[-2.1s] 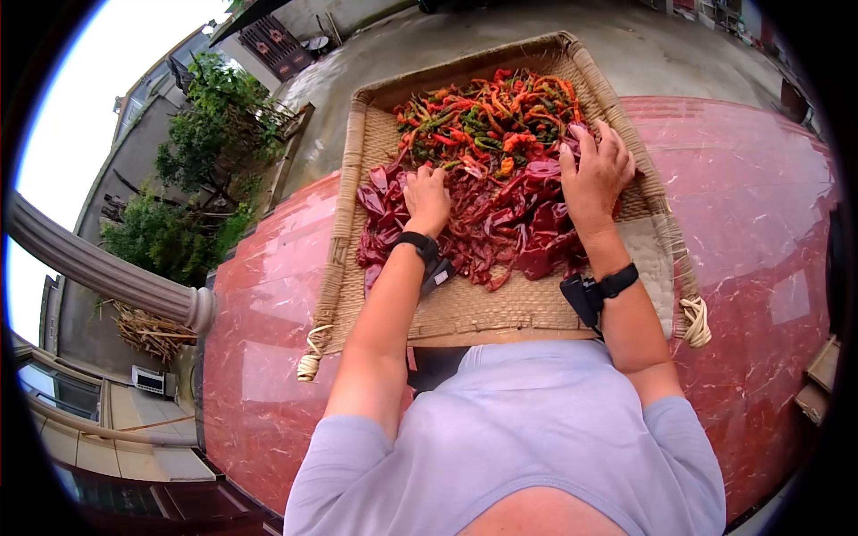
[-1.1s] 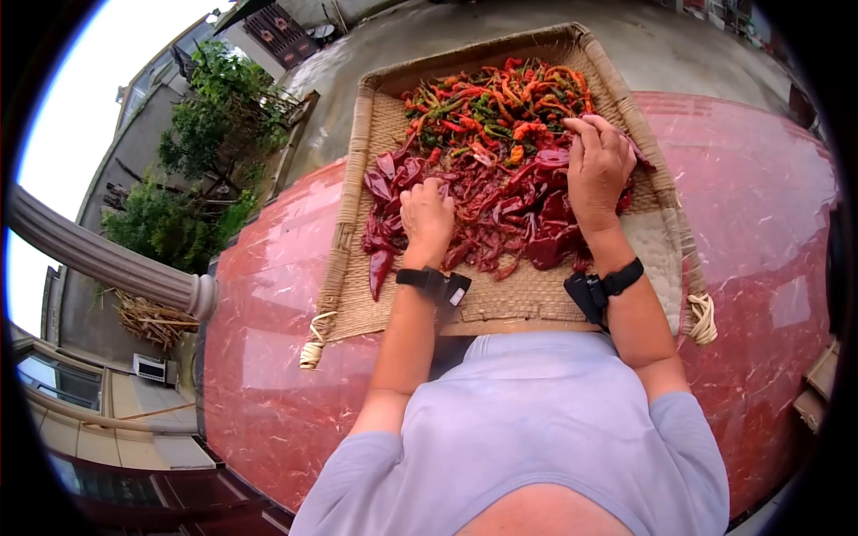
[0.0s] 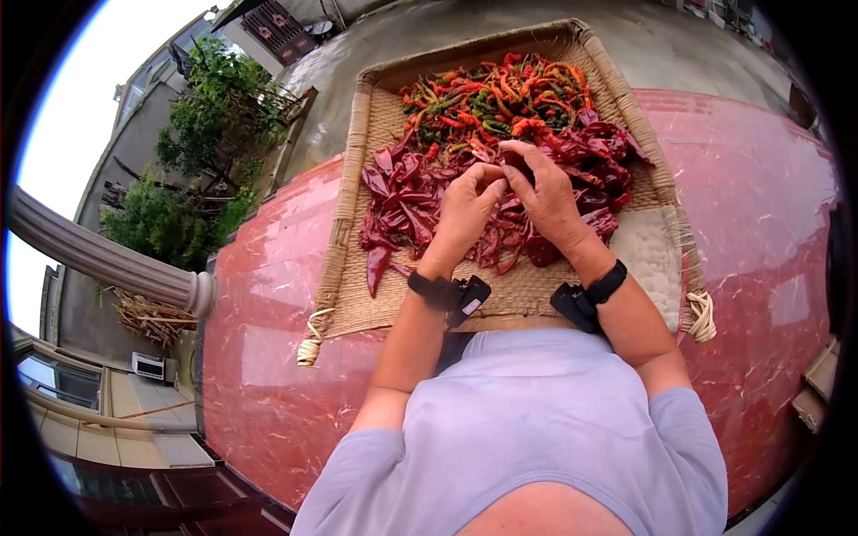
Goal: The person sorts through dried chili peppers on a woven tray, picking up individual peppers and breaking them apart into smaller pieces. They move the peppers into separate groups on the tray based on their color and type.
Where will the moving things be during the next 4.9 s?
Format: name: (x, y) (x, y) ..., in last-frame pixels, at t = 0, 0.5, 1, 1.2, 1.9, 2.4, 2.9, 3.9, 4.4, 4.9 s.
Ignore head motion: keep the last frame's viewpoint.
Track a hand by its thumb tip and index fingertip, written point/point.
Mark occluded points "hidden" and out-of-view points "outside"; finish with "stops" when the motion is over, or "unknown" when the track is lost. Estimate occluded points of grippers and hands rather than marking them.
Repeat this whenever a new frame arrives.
dark red dried chili: (511, 166) (553, 147) (548, 146) hidden hidden hidden hidden hidden hidden hidden
broad dark red dried chili: hidden hidden hidden hidden (397, 154) (403, 159) (469, 135) (491, 156) (554, 140) hidden
left hand: (505, 181)/(503, 179) (441, 180)/(441, 169) (433, 165)/(431, 162) (484, 169)/(481, 162) (410, 176)/(403, 170) (408, 171)/(398, 166) (460, 149)/(457, 148) (463, 169)/(466, 160) (388, 192)/(383, 189) (448, 176)/(446, 173)
right hand: (506, 169)/(506, 141) (577, 142)/(570, 117) (571, 140)/(562, 122) (557, 138)/(550, 125) outside/(673, 525) unknown

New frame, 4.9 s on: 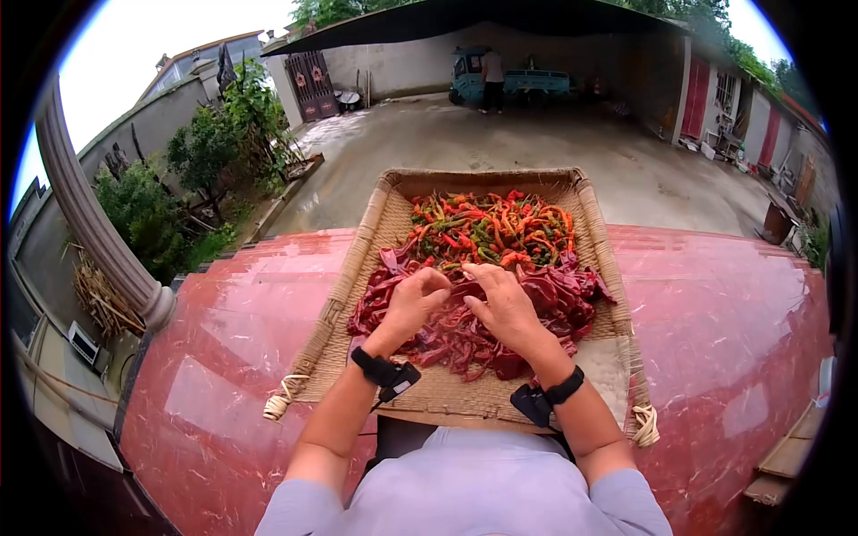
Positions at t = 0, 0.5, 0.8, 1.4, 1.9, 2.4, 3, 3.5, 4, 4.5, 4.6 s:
dark red dried chili: hidden hidden hidden (414, 267) (437, 286) (474, 291) (524, 283) hidden hidden hidden hidden
small orange chili: hidden hidden hidden hidden hidden hidden (459, 289) (540, 260) hidden hidden hidden
glossy red dried chili: hidden hidden hidden hidden hidden hidden hidden hidden (461, 306) (520, 259) (546, 267)
left hand: (447, 291)/(446, 287) (397, 272)/(395, 257) (417, 272)/(404, 239) (415, 281)/(409, 269) (429, 285)/(431, 273) (459, 296)/(467, 282) (452, 292)/(452, 283) (467, 290)/(465, 272) (453, 294)/(448, 281) (447, 270)/(445, 258) (431, 282)/(423, 265)
right hand: (471, 298)/(469, 271) (538, 270)/(537, 260) (546, 269)/(549, 254) (535, 274)/(534, 262) (524, 276)/(521, 266) (492, 294)/(489, 280) (532, 271)/(537, 255) (552, 267)/(549, 249) (547, 266)/(556, 250) (536, 271)/(536, 254) (552, 272)/(558, 255)

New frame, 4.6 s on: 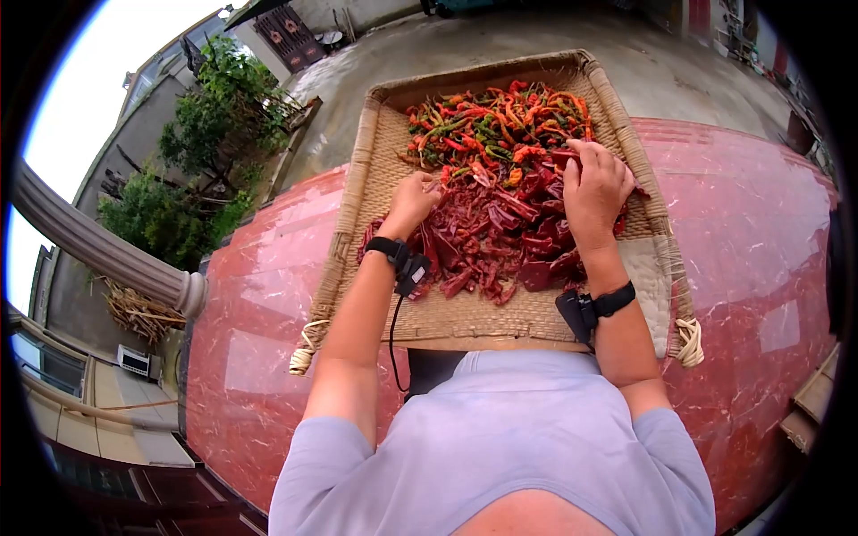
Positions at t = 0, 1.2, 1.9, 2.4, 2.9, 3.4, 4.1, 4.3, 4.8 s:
dark red dried chili: hidden hidden (487, 184) (508, 186) (556, 166) hidden hidden hidden hidden
long dark red dried chili: hidden hidden hidden (467, 185) (490, 201) (495, 192) (536, 173) hidden hidden
left hand: (440, 193)/(429, 176) (445, 205)/(427, 202) (487, 197)/(484, 176) (471, 199)/(483, 200) (484, 215)/(488, 210) (476, 214)/(471, 197) (439, 227)/(420, 206) (442, 206)/(434, 198) (435, 204)/(433, 199)
right hand: (570, 162)/(573, 142) (552, 171)/(549, 153) (499, 195)/(495, 160) (521, 182)/(522, 160) (557, 166)/(575, 136) (516, 185)/(519, 169) (549, 171)/(548, 155) (538, 174)/(535, 159) (477, 231)/(469, 206)

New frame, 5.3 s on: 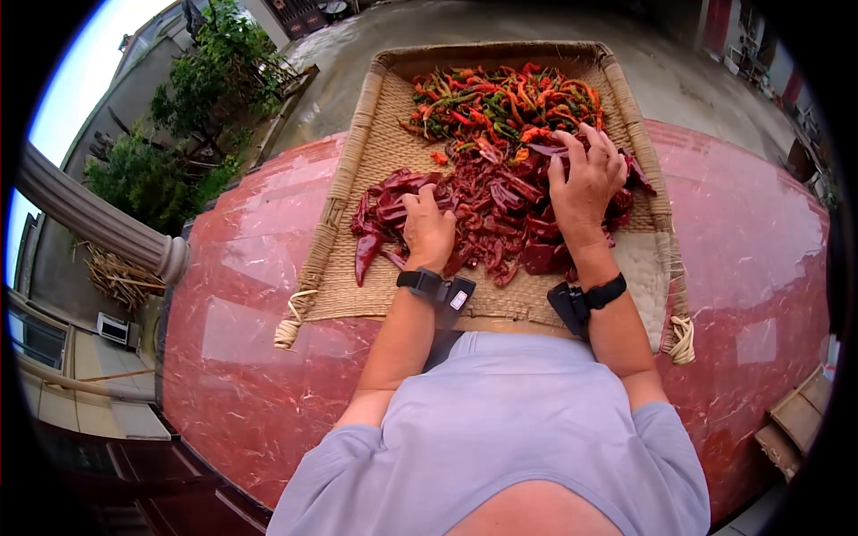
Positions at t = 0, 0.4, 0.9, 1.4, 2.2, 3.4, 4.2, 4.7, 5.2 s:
wrinkled red dried chili: hidden (443, 200) (471, 194) (470, 189) (472, 180) (479, 194) hidden hidden hidden
left hand: (449, 212)/(430, 189) (450, 217)/(432, 192) (454, 185)/(445, 170) (449, 182)/(440, 172) (461, 202)/(454, 192) (473, 205)/(469, 189) (433, 202)/(431, 178) (441, 177)/(430, 155) (452, 193)/(452, 169)
right hand: (557, 157)/(561, 135) (528, 169)/(521, 157) (487, 201)/(482, 179) (491, 199)/(485, 177) (495, 189)/(495, 168) (499, 196)/(494, 181) (527, 173)/(521, 164) (522, 176)/(516, 160) (517, 174)/(524, 152)

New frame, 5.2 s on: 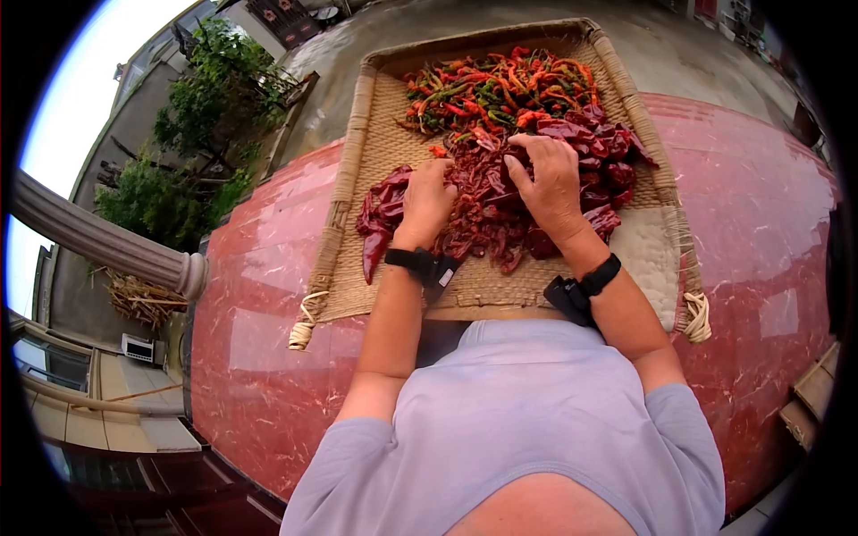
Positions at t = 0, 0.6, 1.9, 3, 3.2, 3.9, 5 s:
long glossy red dried chili: hidden hidden (420, 163) (486, 175) (485, 173) (514, 149) hidden
left hand: (451, 185)/(449, 161) (468, 174)/(466, 165) (418, 181)/(410, 169) (463, 176)/(457, 173) (467, 175)/(463, 170) (413, 188)/(396, 172) (420, 193)/(412, 177)
right hand: (511, 160)/(514, 137) (502, 166)/(501, 143) (535, 145)/(531, 125) (531, 144)/(529, 124) (491, 174)/(485, 148) (535, 149)/(531, 128) (532, 148)/(524, 134)

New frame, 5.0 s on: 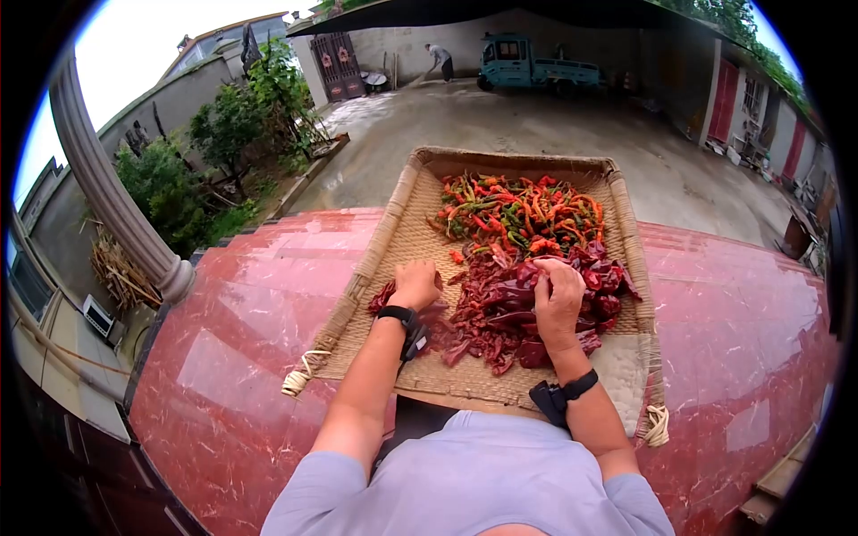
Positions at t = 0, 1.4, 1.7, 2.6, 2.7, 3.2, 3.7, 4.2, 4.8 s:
wide maroon dried chili: hidden (486, 291) (486, 290) (535, 268) (534, 268) hidden hidden hidden hidden
tapered dark red dried chili: hidden hidden hidden (432, 299) (433, 298) (484, 290) (554, 257) hidden hidden
left hand: (433, 289)/(430, 273) (464, 261)/(482, 263) (454, 257)/(472, 259) (414, 305)/(410, 291) (415, 306)/(411, 292) (461, 301)/(475, 277) (490, 287)/(495, 268) (545, 305)/(547, 281) (413, 301)/(407, 284)
right hand: (544, 275)/(540, 262) (499, 299)/(499, 277) (491, 308)/(492, 277) (550, 273)/(553, 253) (548, 273)/(550, 253) (499, 297)/(503, 267) (561, 273)/(573, 247) (584, 267)/(596, 244) (562, 269)/(561, 252)

